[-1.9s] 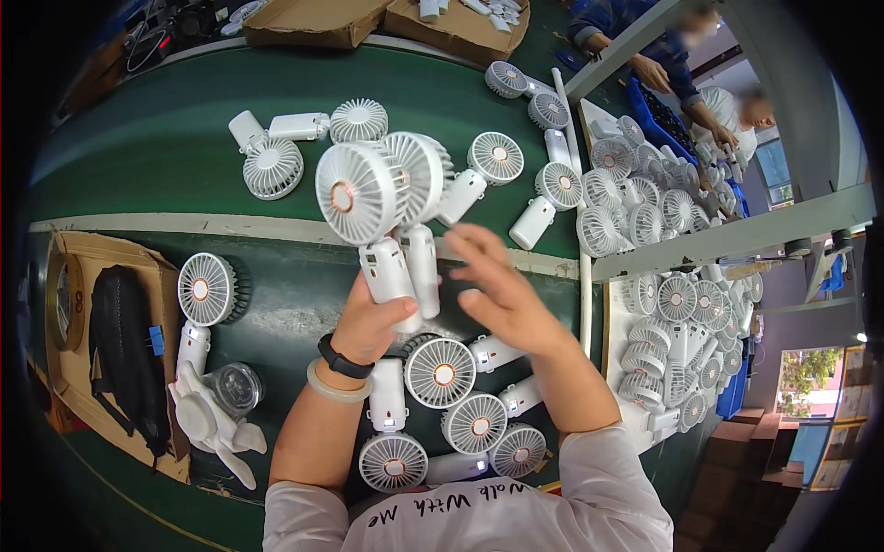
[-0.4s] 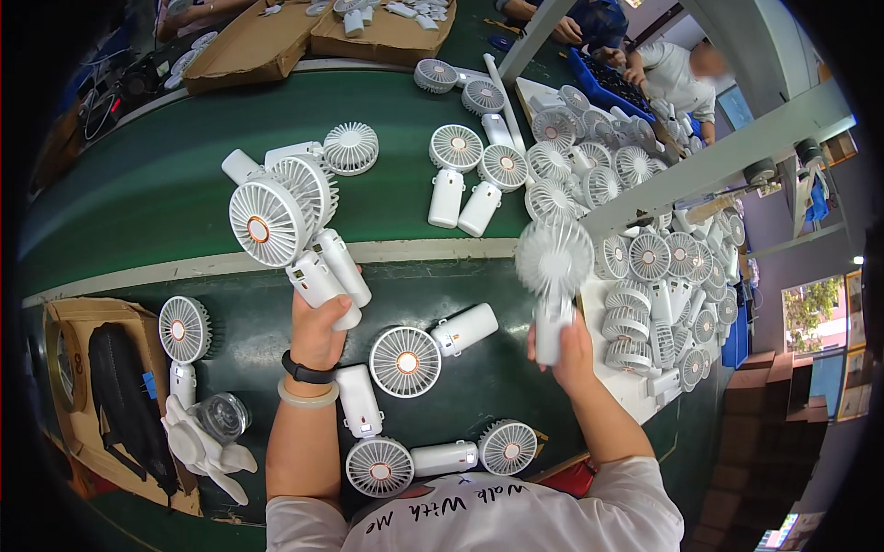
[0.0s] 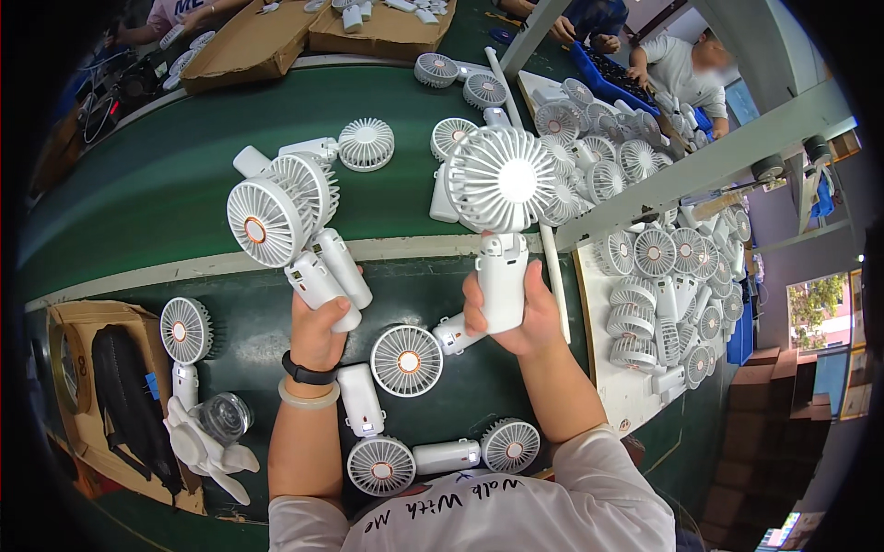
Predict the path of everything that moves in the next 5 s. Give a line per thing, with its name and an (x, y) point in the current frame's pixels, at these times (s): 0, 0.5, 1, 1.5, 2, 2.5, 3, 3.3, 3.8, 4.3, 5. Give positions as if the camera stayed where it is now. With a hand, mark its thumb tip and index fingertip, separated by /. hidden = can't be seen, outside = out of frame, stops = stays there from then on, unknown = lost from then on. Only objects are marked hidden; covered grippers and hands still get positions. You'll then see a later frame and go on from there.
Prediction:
pair of white handheld fans: (297, 235) (307, 235) (311, 234) (310, 235) (376, 264) (541, 287) (591, 319) (578, 322) (614, 355) (725, 262) (717, 211)
white handheld fan: (501, 218) (475, 215) (471, 204) (468, 212) (475, 229) (544, 289) (649, 384) (636, 369) (703, 358) (738, 266) hidden
left hand: (346, 301)/(328, 247) (351, 307)/(333, 248) (355, 308)/(333, 246) (356, 311)/(341, 248) (386, 366)/(393, 283) (508, 395)/(506, 313) (517, 443)/(537, 406) (589, 450)/(586, 386) (511, 428)/(550, 403) (340, 338)/(333, 290) (312, 259)/(294, 204)
right hand: (546, 254)/(479, 250) (495, 253)/(460, 224) (461, 252)/(457, 222) (455, 257)/(453, 226) (455, 268)/(459, 224) (533, 381)/(493, 287) (637, 378)/(578, 328) (611, 378)/(548, 327) (621, 439)/(618, 362) (717, 270)/(716, 267) (730, 221)/(728, 225)

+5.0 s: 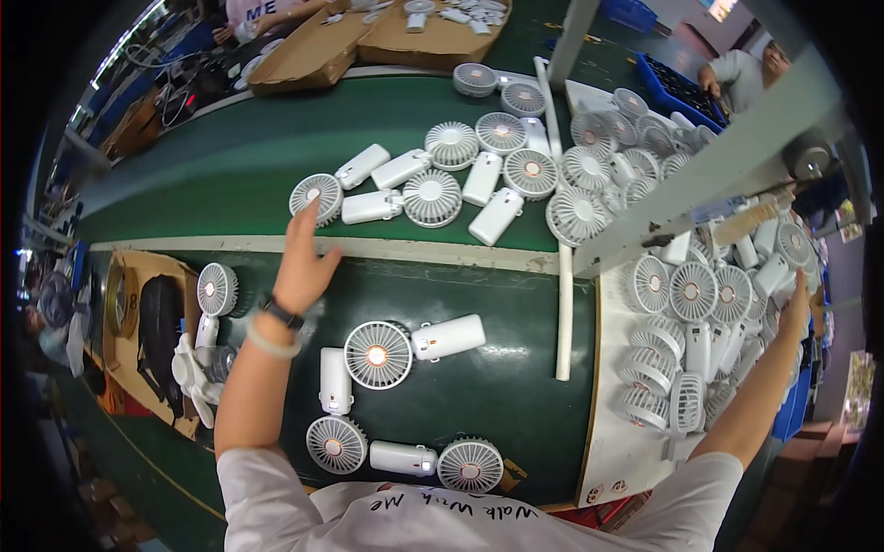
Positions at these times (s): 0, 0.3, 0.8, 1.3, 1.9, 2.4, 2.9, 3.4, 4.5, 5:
white handheld fan: (410, 201) (427, 202) (390, 174) (360, 230) (385, 247) (366, 242) (376, 242) (372, 240) (329, 249) (347, 250)
white handheld fan: (333, 186) (333, 186) (333, 186) (333, 186) (333, 186) (300, 179) (401, 167) (391, 190) (379, 214) (384, 217)
left hand: (332, 247)/(319, 198) (377, 227)/(386, 198) (344, 226)/(382, 212) (348, 291)/(354, 252) (355, 287)/(353, 245) (333, 270)/(337, 243) (344, 277)/(345, 243) (343, 274)/(343, 242) (355, 298)/(354, 275) (355, 306)/(364, 255)
right hand: (801, 268)/(801, 275) (799, 280)/(806, 293) (811, 298)/(811, 298) (814, 353)/(825, 340) (386, 217)/(382, 173) (350, 217)/(347, 176) (441, 241)/(426, 202) (439, 251)/(415, 204) (396, 261)/(405, 227) (396, 264)/(408, 229)

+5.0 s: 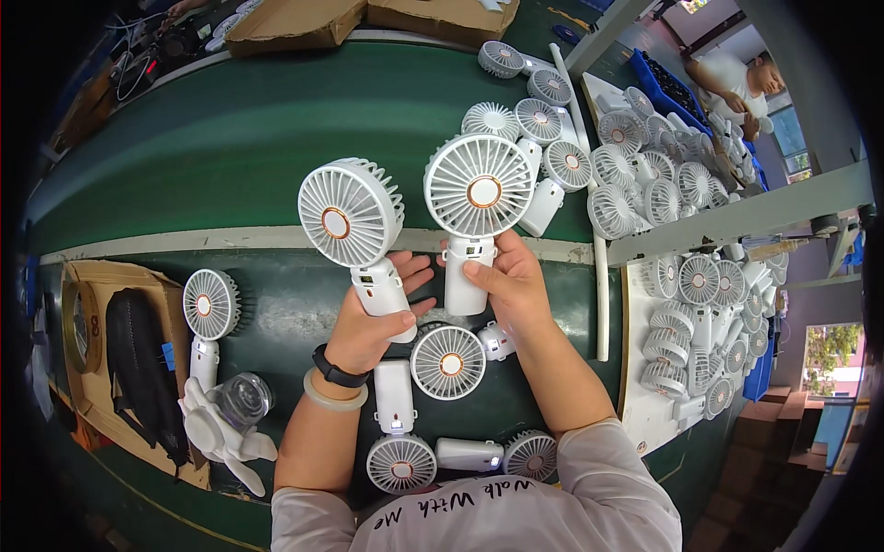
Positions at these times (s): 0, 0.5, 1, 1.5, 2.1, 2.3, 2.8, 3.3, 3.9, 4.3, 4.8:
white handheld fan: (362, 243) (356, 246) (341, 242) (334, 243) (340, 245) (341, 245) (355, 262) (598, 316) (712, 394) (622, 422) (637, 397)
white handheld fan: (477, 217) (485, 210) (386, 220) (382, 218) (387, 221) (392, 221) (414, 237) (635, 287) (727, 398) (666, 413) (677, 411)
white handheld fan: (488, 134) (488, 134) (489, 144) (502, 202) (508, 209) (501, 211) (494, 211) (562, 220) (667, 333) (658, 366) (696, 364)
left hand: (415, 317)/(407, 253) (406, 326)/(404, 245) (392, 316)/(381, 243) (390, 317)/(370, 237) (395, 319)/(381, 245) (394, 322)/(383, 246) (409, 343)/(399, 261) (525, 420)/(565, 330) (573, 423)/(601, 355) (627, 446)/(651, 439) (625, 419)/(651, 424)
right hand: (465, 266)/(466, 223) (468, 254)/(469, 214) (479, 183)/(507, 161) (495, 257)/(488, 216) (489, 250)/(491, 217) (487, 253)/(486, 223) (474, 254)/(483, 211) (586, 399)/(542, 296) (708, 422)/(683, 368) (624, 442)/(656, 407) (721, 407)/(724, 407)

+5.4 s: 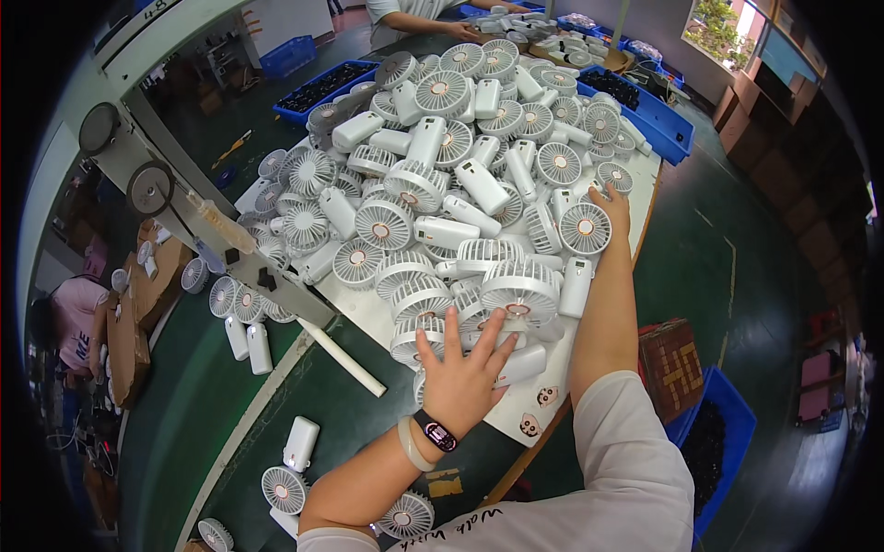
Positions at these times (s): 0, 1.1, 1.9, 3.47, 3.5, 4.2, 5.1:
white handheld fan: (463, 370) (465, 308) (443, 301) stops
white handheld fan: (229, 313) (229, 313) (229, 313) (208, 480) (208, 482) (225, 501) (230, 503)
white handheld fan: (253, 320) (253, 320) (253, 320) (233, 477) (235, 481) (262, 504) (265, 504)
white handheld fan: (199, 269) (199, 269) (199, 269) (199, 269) (199, 269) (199, 269) (206, 376)
white handheld fan: (290, 472) (290, 472) (290, 472) (296, 470) (299, 469) (324, 468) (324, 468)
pile of white handheld fans: (463, 186) (440, 176) (423, 178) stops
left hand: (502, 387)/(513, 340) (486, 312)/(487, 265) (445, 381)/(453, 349) (267, 494)/(245, 493) (269, 496)/(247, 496) (306, 529)/(264, 515) (302, 534)/(269, 518)
right hand: (589, 190)/(606, 183) (567, 161)/(589, 156) (622, 178)/(605, 175) (337, 453)/(303, 442) (340, 451)/(306, 440) (239, 294)/(228, 266) (225, 357)/(211, 326)

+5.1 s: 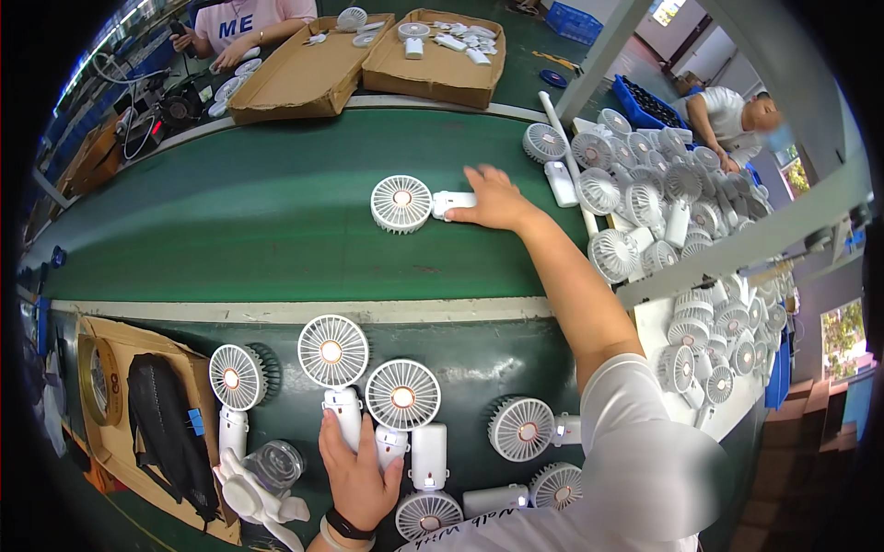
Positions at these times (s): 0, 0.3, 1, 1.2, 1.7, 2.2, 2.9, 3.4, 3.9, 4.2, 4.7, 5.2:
white handheld fan: (399, 411) (396, 413) (400, 413) (397, 417) (380, 475) stops
white handheld fan: (420, 204) (461, 174) (500, 194) (504, 262) (536, 316) (532, 330) stops
white handheld fan: (551, 159) (551, 159) (539, 206) (552, 270) (573, 313) stops
white handheld fan: (236, 396) (236, 396) (236, 396) (236, 396) (236, 396) (236, 396) (247, 411) (227, 436) (217, 456) (208, 466) (229, 451) (228, 449)
clear bottle wrapped with white cloth: (260, 483) (260, 483) (260, 483) (260, 483) (260, 483) (317, 476) (351, 496) (337, 510) (323, 498) (323, 513) (333, 513) (340, 528)
left hand: (393, 462)/(364, 419) (394, 459)/(362, 419) (397, 452)/(367, 413) (402, 455)/(370, 417) (343, 533)/outside (316, 498)/(300, 470) (243, 461)/(268, 434) (233, 487)/(253, 455) (264, 511)/(224, 466) (259, 519)/(222, 473) (266, 509)/(239, 461) (239, 504)/(250, 467)
right hand: (455, 211)/(469, 171) (491, 202)/(512, 178) (514, 242)/(523, 226) (528, 319)/(537, 289) (574, 360)/(585, 329) (347, 488)/(316, 425) (370, 514)/(346, 460) (348, 518)/(328, 452) (319, 486)/(300, 470) (323, 502)/(302, 488) (322, 497)/(309, 484) (343, 518)/(335, 483)

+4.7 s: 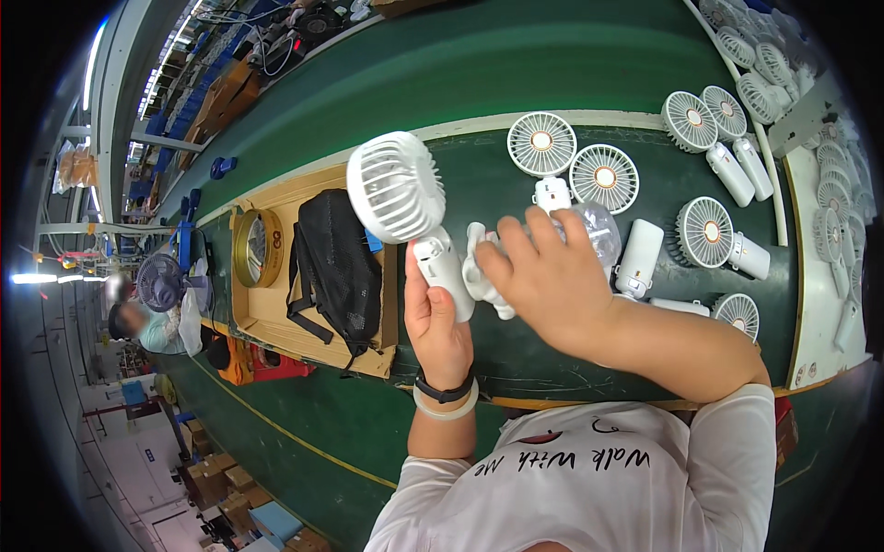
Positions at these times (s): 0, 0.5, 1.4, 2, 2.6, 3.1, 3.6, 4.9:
white handheld fan: (546, 164) (546, 164) (546, 164) (545, 164) (562, 166) (572, 164) (565, 179) (518, 221)
white handheld fan: (413, 221) (412, 219) (364, 285) (485, 207) (487, 207) (480, 211) (482, 211) (492, 232)
clear bottle wrapped with white cloth: (529, 255) (534, 275) (411, 247) (394, 253) stops
left hand: (441, 284)/(420, 238) (410, 282)/(433, 242) (414, 347)/(406, 273) (511, 241)/(508, 213) (510, 243)/(507, 213) (495, 249)/(502, 216) (507, 245)/(503, 213) (478, 236)/(515, 222)
right hand: (509, 269)/(500, 245) (527, 301)/(526, 250) (424, 285)/(414, 213) (545, 238)/(541, 217) (615, 213)/(564, 197) (609, 187)/(562, 202) (569, 223)/(564, 193) (537, 325)/(506, 255)

